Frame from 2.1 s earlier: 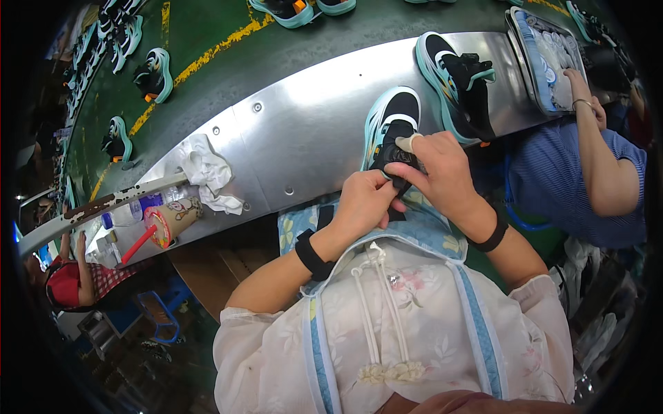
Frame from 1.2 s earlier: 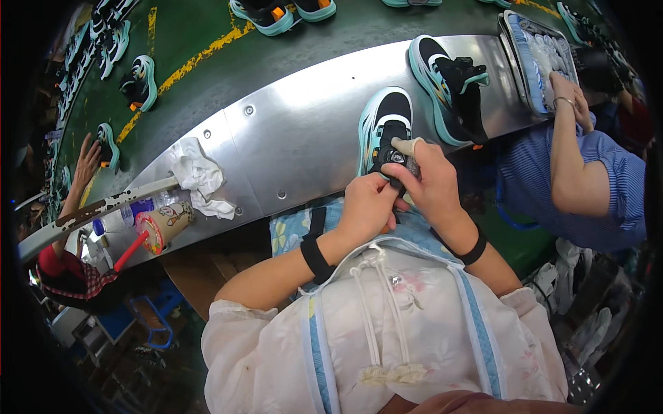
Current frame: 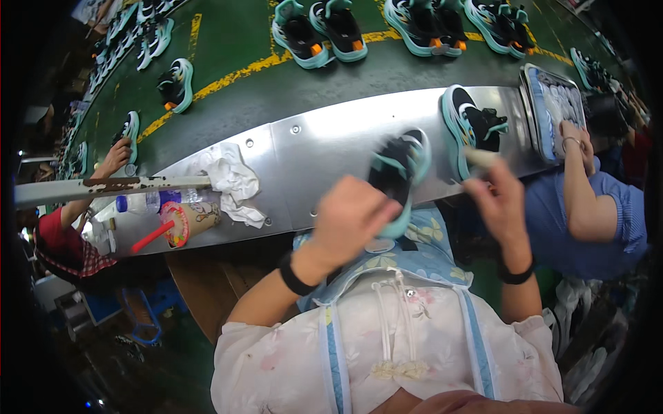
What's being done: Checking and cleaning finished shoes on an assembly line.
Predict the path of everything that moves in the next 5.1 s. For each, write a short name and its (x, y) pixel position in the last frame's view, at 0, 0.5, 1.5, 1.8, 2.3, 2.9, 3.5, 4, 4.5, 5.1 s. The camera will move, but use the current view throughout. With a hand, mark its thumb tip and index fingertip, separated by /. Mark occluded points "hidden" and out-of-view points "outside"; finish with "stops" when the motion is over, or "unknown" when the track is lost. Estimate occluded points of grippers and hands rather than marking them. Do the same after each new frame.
black and mint sneaker: (398, 178) (213, 67) (222, 84) stops
black and mint sneaker: (472, 129) (475, 133) (425, 186) (422, 180) (420, 174) (420, 173) (421, 172) (429, 167) (433, 169) (437, 166)
left hand: (384, 212)/(380, 206) (235, 84)/(227, 80) (396, 182)/(396, 172) (409, 204)/(412, 217) (410, 205)/(417, 213) (410, 202)/(418, 213) (411, 204)/(419, 215) (417, 203)/(425, 212) (421, 198)/(427, 210) (424, 198)/(431, 209)
right hand: (467, 183)/(467, 155) (490, 193)/(491, 168) (436, 206)/(423, 186) (431, 210)/(415, 184) (428, 196)/(426, 170) (424, 199)/(424, 175) (427, 193)/(432, 168) (428, 195)/(431, 172) (431, 195)/(426, 177) (441, 194)/(452, 180)

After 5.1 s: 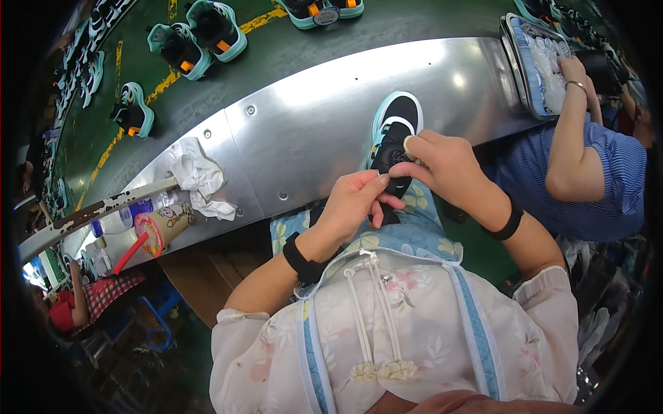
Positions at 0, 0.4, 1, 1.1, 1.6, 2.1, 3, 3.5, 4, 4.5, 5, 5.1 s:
black and mint sneaker: (394, 143) (392, 144) (128, 35) (136, 34) (128, 76) stops
black and mint sneaker: (179, 50) (179, 50) (179, 50) (179, 50) (139, 62) (119, 79) (391, 131) stops
black and mint sneaker: (217, 29) (217, 29) (217, 29) (217, 29) (164, 45) (71, 144) (445, 123) (444, 124) (448, 125) stops
left hand: (385, 176)/(397, 186) (399, 197)/(388, 185) (248, 38)/(236, 36) (224, 36)/(214, 31) (197, 70)/(178, 63) (184, 85)/(178, 70) (331, 124)/(304, 90) (328, 154)/(301, 116) (344, 141)/(322, 98) (224, 134)/(292, 96) (239, 129)/(301, 94) (252, 122)/(311, 92)
right hand: (404, 171)/(417, 154) (411, 169)/(408, 143) (407, 156)/(396, 136) (408, 158)/(396, 139) (413, 165)/(402, 148) (428, 154)/(413, 137) (462, 148)/(451, 137) (461, 149)/(452, 135) (467, 150)/(461, 134) (463, 154)/(465, 130) (456, 154)/(464, 128) (457, 154)/(464, 128)

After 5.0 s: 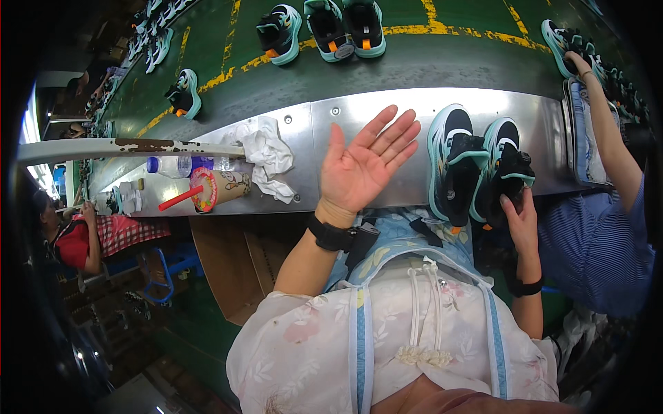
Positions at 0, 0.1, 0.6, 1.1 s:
black and mint sneaker: (500, 171) (502, 172) (502, 172) (488, 163)
left hand: (334, 121)/(394, 109) (347, 118)/(401, 109) (416, 158)/(419, 125) (431, 171)/(424, 138)
right hand: (503, 198)/(514, 176) (504, 198)/(514, 176) (503, 198)/(513, 178) (497, 189)/(502, 161)

